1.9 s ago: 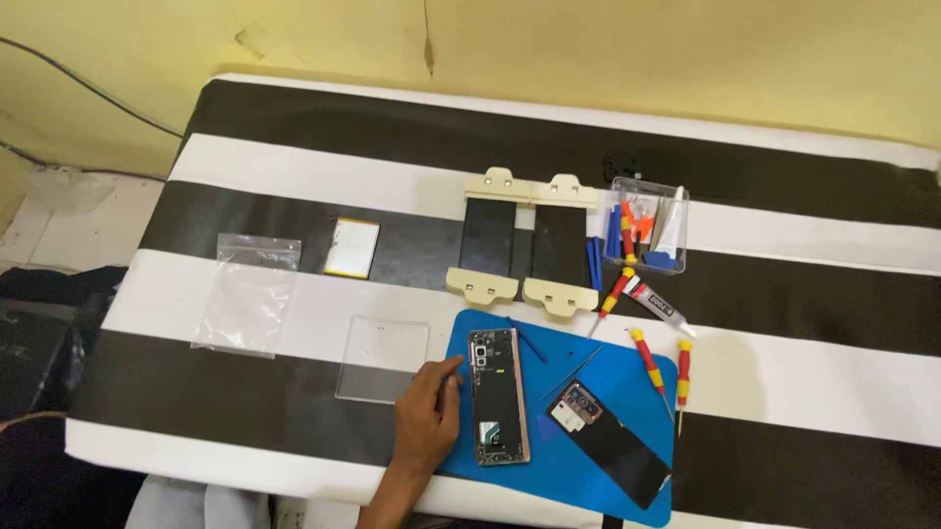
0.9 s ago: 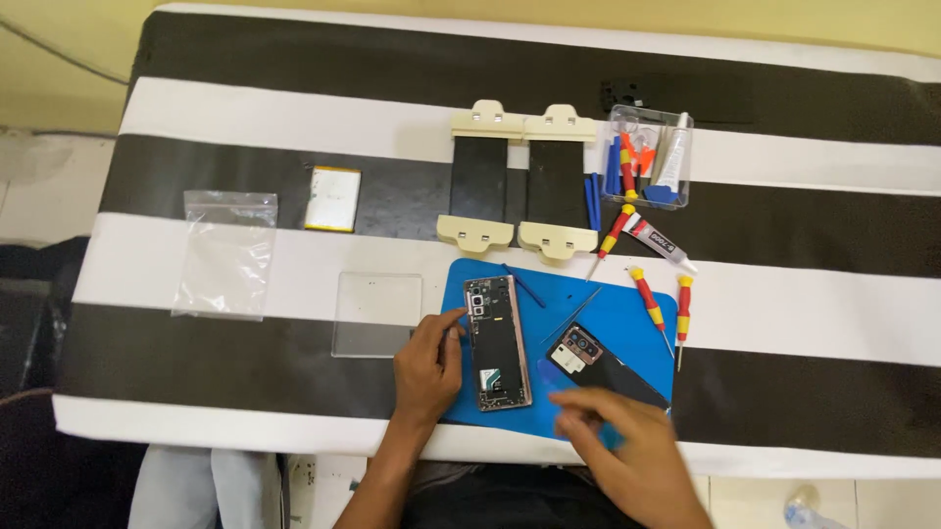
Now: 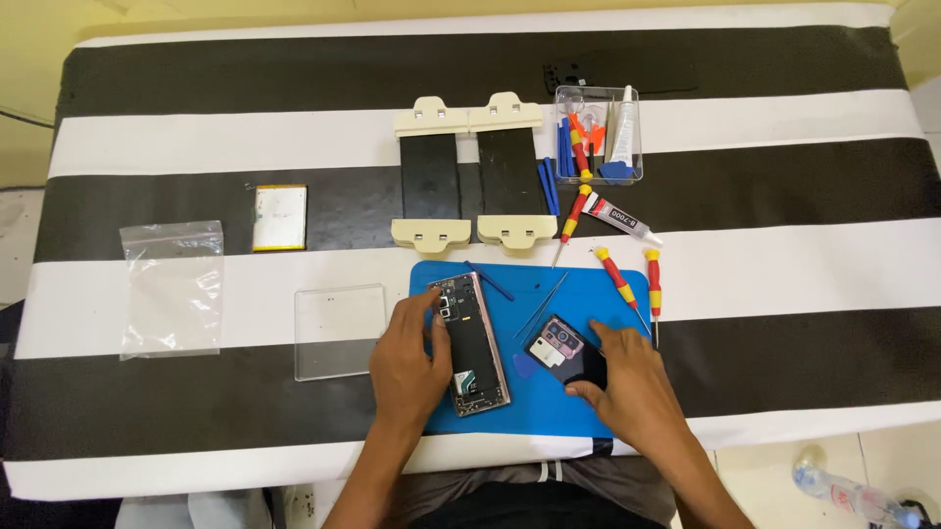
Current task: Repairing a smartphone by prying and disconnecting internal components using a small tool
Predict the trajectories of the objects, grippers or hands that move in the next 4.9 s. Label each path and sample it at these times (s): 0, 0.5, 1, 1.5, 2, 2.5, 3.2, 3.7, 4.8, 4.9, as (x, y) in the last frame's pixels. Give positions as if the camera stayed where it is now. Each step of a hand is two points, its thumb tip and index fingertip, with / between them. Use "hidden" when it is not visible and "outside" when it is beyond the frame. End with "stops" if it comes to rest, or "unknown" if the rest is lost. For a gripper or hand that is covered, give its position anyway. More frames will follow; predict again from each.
opened smartphone body: (470, 344) (473, 344) (469, 353) (470, 361) (470, 361) (470, 361) (471, 360) (472, 360) (487, 357) (487, 357)
black phone back cover: (591, 373) (618, 355) (590, 354) (589, 355) (605, 359) (597, 350) (592, 348) stops
clear plastic lid: (341, 334) (341, 334) (341, 334) (341, 334) (360, 337) (372, 336) (380, 337) stops
left hand: (437, 317)/(439, 291) (497, 322)/(460, 274) (502, 351)/(465, 288) (395, 357)/(376, 322) (374, 388)/(375, 378) (413, 386)/(406, 361) (511, 409)/(449, 355) (487, 407)/(454, 360) (449, 372)/(453, 343) (448, 367)/(455, 341)
right hand: (567, 386)/(592, 320) (625, 342)/(626, 328) (599, 347)/(611, 341) (603, 346)/(615, 346) (622, 353)/(633, 354) (613, 340)/(625, 343) (591, 336)/(619, 321) (588, 323)/(612, 304) (513, 296)/(508, 284) (514, 294)/(510, 285)

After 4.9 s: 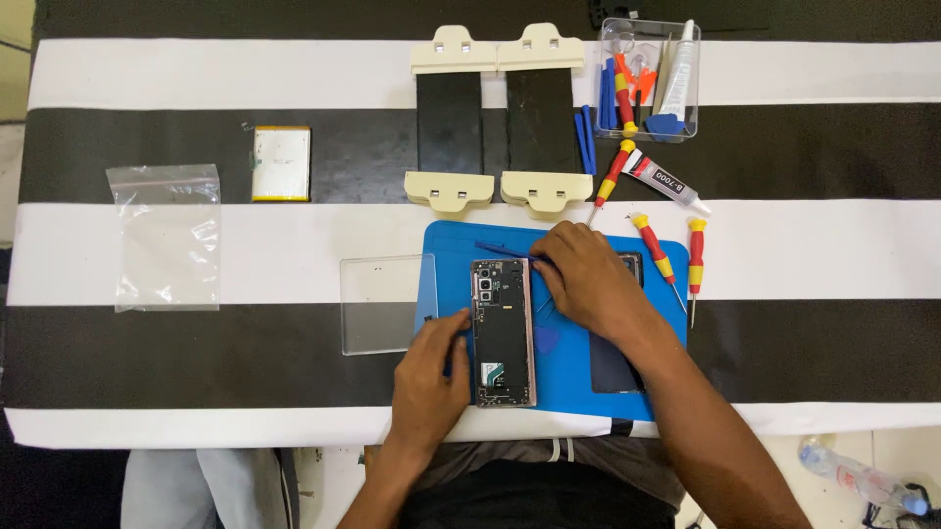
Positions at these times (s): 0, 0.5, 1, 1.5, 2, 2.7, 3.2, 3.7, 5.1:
blue plastic pry tool: (509, 251) (547, 232) (535, 225) stops
dark metal tweezers: (547, 300) (547, 300) (547, 300) (557, 289) (567, 322) (572, 321) (544, 254) (523, 251) (508, 277)
left hand: (461, 344)/(469, 315) (482, 352)/(483, 317) (482, 348)/(483, 316) (504, 360)/(505, 314) (504, 356)/(515, 318) (530, 346)/(528, 342) (506, 340)/(493, 291) stops
right hand: (535, 266)/(531, 256) (578, 247)/(570, 220) (578, 275)/(560, 259) (585, 300)/(551, 291) (569, 337)/(553, 330) (555, 343)/(559, 317) (533, 285)/(527, 271) (523, 269)/(521, 281) (509, 306)/(514, 322)

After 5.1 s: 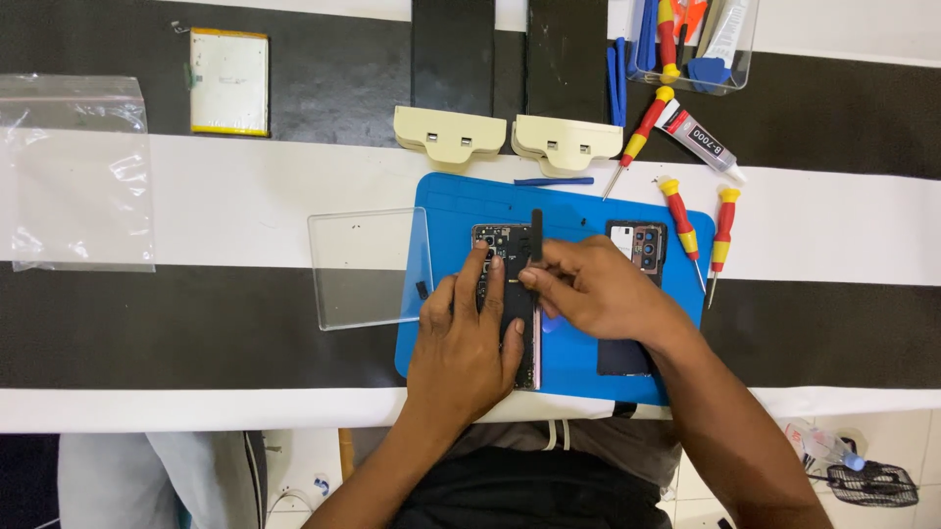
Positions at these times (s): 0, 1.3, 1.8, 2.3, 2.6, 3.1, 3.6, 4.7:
dark metal tweezers: (535, 250) (525, 287) (541, 317) (545, 332) (558, 327) (597, 439) (604, 412) (629, 378)
right hand: (521, 278)/(526, 296) (516, 310)/(535, 331) (523, 330)/(541, 352) (529, 344)/(544, 365) (533, 350)/(534, 365) (556, 405)/(570, 415) (563, 386)/(589, 405) (581, 374)/(595, 382)

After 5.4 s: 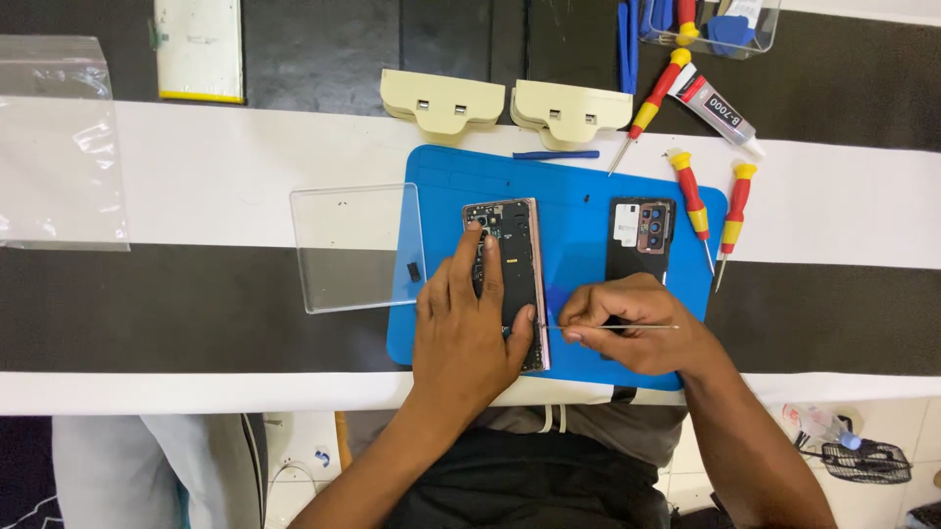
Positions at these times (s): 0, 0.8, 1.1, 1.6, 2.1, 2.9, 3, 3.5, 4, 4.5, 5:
dark metal tweezers: (612, 326) (616, 340) (616, 339) (614, 340) (617, 339) (634, 337) (635, 336) (611, 347) (613, 338) (583, 200) (555, 212)
right hand: (565, 329)/(587, 343) (564, 346)/(595, 360) (563, 348)/(591, 364) (562, 348)/(599, 363) (566, 351)/(590, 361) (575, 348)/(602, 358) (574, 352)/(603, 361) (562, 353)/(590, 363) (571, 345)/(581, 345) (550, 235)/(554, 216) (527, 236)/(531, 232)

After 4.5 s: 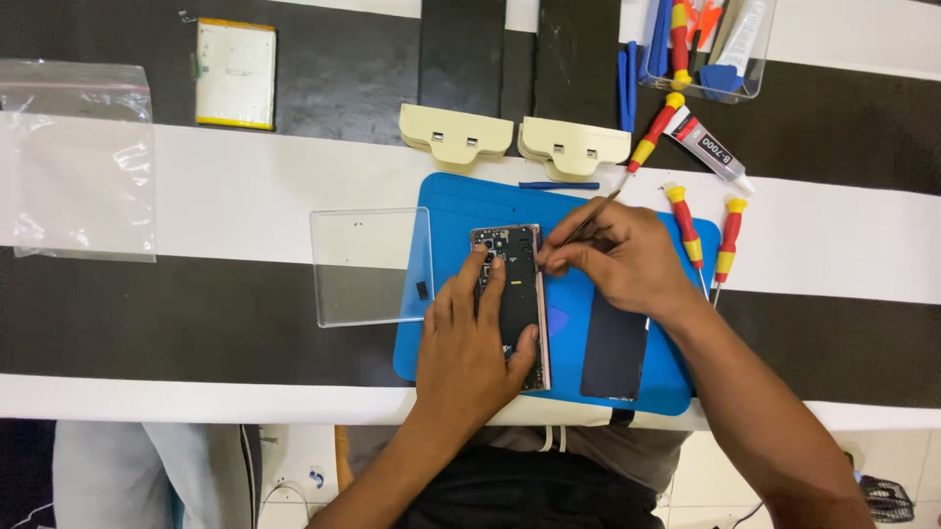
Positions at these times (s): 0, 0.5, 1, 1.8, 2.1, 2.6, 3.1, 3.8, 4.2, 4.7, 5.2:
dark metal tweezers: (582, 226) (556, 236) (555, 217) (548, 235) (545, 231) (554, 234) (548, 248) (556, 230) (546, 249) (573, 204) (567, 208)
left hand: (531, 329)/(499, 260) (530, 329)/(498, 263) (530, 329)/(511, 262) (528, 330)/(521, 283) stops
right hand: (551, 258)/(555, 240) (529, 258)/(534, 255) (530, 248)/(535, 243) (526, 250)/(543, 261) (527, 249)/(547, 264) (526, 247)/(540, 267) (525, 257)/(541, 276) (529, 237)/(543, 260) (522, 261)/(540, 277) (539, 223)/(548, 246) (537, 208)/(551, 239)

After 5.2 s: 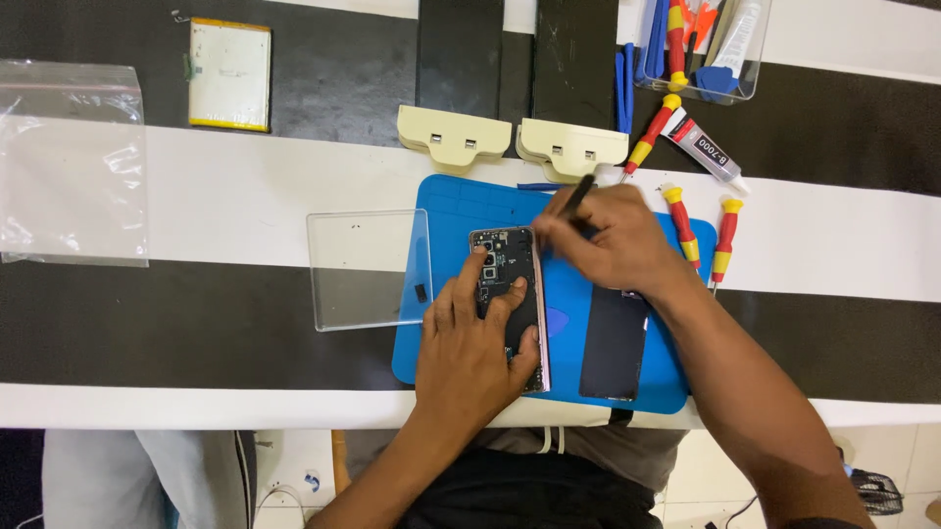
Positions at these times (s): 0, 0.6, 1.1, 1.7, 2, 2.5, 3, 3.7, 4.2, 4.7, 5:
dark metal tweezers: (568, 210) (563, 219) (554, 234) (561, 235) (554, 242) (629, 179) (615, 199) (583, 212) (587, 215) (573, 215) (572, 221)
left hand: (528, 332)/(519, 284) (528, 331)/(520, 285) (530, 332)/(519, 287) (529, 330)/(519, 285) (529, 330)/(520, 285) (528, 328)/(529, 276) (536, 327)/(537, 313) (515, 372)/(502, 299) (523, 347)/(490, 282) (520, 344)/(516, 287) (521, 347)/(515, 288)
right hand: (538, 210)/(551, 240) (533, 221)/(551, 249) (529, 247)/(545, 263) (527, 255)/(551, 274) (526, 253)/(549, 273) (580, 183)/(586, 205) (576, 208)/(571, 218) (550, 235)/(548, 233) (549, 238)/(561, 246) (549, 230)/(560, 242) (540, 248)/(547, 250)

